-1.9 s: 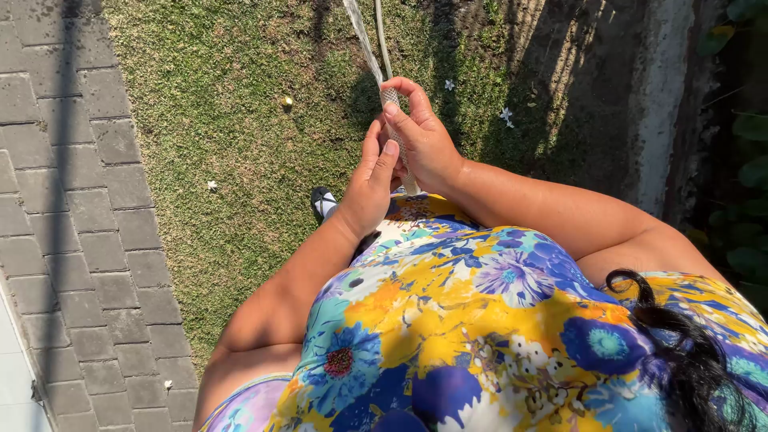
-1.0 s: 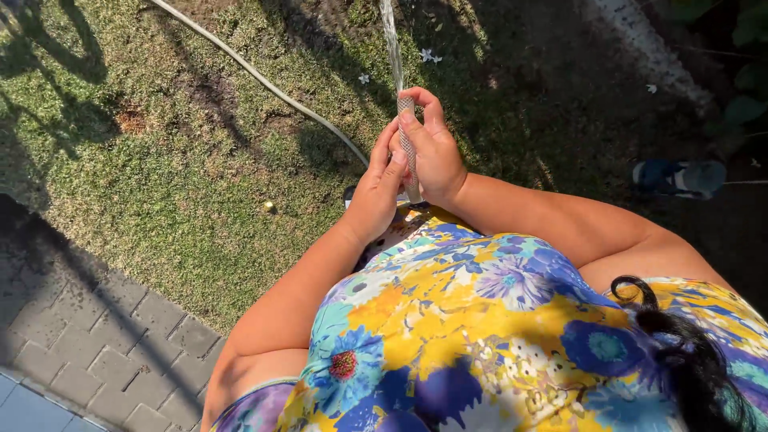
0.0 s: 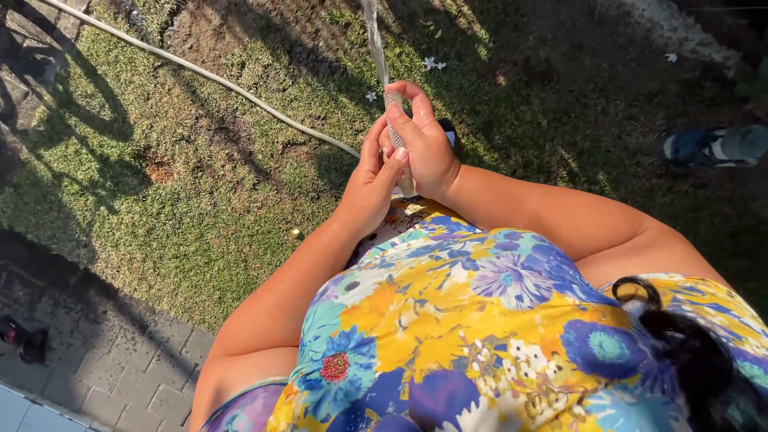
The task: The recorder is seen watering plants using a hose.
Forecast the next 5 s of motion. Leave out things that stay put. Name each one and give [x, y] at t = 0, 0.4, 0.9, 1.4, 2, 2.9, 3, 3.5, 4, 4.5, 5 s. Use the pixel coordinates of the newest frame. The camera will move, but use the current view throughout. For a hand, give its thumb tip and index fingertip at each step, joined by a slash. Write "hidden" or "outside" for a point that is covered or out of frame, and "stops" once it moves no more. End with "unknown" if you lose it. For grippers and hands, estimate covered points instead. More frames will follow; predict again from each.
garden hose: [396, 134] [456, 21] outside outside outside outside outside outside outside outside outside
left hand: [402, 154]/[390, 113] [461, 41]/[443, 11] outside outside [437, 1]/outside outside outside outside outside outside outside
right hand: [394, 109]/[390, 90] outside outside outside outside outside outside outside outside outside outside

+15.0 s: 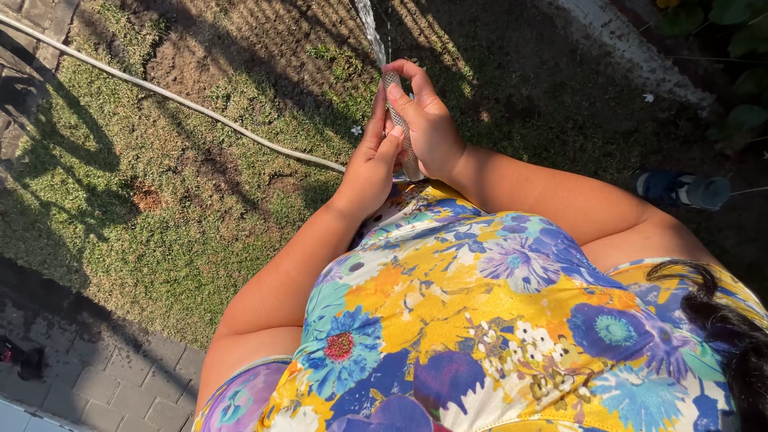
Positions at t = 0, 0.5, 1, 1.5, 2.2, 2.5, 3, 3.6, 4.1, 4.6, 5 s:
garden hose: [398, 120] [395, 124] [391, 138] [378, 156] [348, 163] [347, 164] [350, 164] [350, 161] [350, 157] [347, 156] [344, 156]
left hand: [401, 133]/[383, 87] [395, 138]/[379, 93] [391, 150]/[378, 104] [375, 168]/[369, 122] [348, 172]/[337, 129] [347, 173]/[337, 128] [350, 172]/[343, 129] [350, 171]/[339, 124] [351, 167]/[341, 122] [347, 166]/[337, 120] [345, 166]/[334, 119]
right hand: [394, 89]/[388, 70] [391, 93]/[387, 74] [390, 109]/[386, 91] [375, 127]/[376, 109] [342, 136]/[341, 116] [341, 136]/[342, 115] [344, 137]/[345, 117] [343, 134]/[343, 111] [344, 130]/[343, 109] [342, 129]/[340, 107] [338, 127]/[335, 108]

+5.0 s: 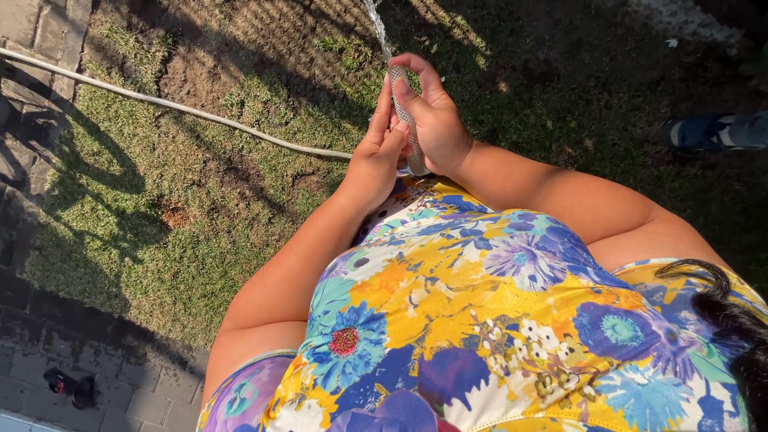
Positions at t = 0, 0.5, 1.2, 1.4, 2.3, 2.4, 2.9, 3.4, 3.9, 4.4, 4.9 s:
garden hose: [404, 116] [399, 118] [405, 120] [406, 121] [402, 128] [403, 127] [439, 129] [568, 141] [739, 172] outside outside
left hand: [406, 128]/[388, 81] [402, 131]/[383, 83] [405, 131]/[388, 86] [407, 132]/[389, 87] [401, 138]/[387, 94] [404, 140]/[389, 94] [437, 139]/[426, 93] [565, 152]/[563, 101] [706, 188]/[718, 144] outside outside
right hand: [401, 83]/[394, 65] [395, 86]/[388, 65] [401, 89]/[395, 67] [403, 89]/[398, 68] [398, 96]/[393, 75] [400, 97]/[396, 76] [442, 97]/[439, 78] [587, 109]/[585, 89] outside outside outside

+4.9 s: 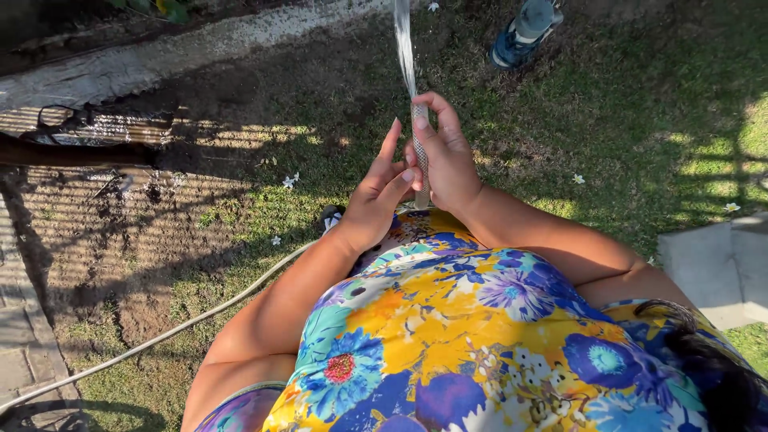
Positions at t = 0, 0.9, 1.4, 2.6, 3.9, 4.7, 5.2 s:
garden hose: [421, 155] [286, 68] outside outside outside outside outside
left hand: [409, 175]/[394, 128] [284, 82]/[274, 39] outside outside outside outside outside
right hand: [421, 120]/[416, 102] [281, 41]/[279, 30] outside outside outside outside outside

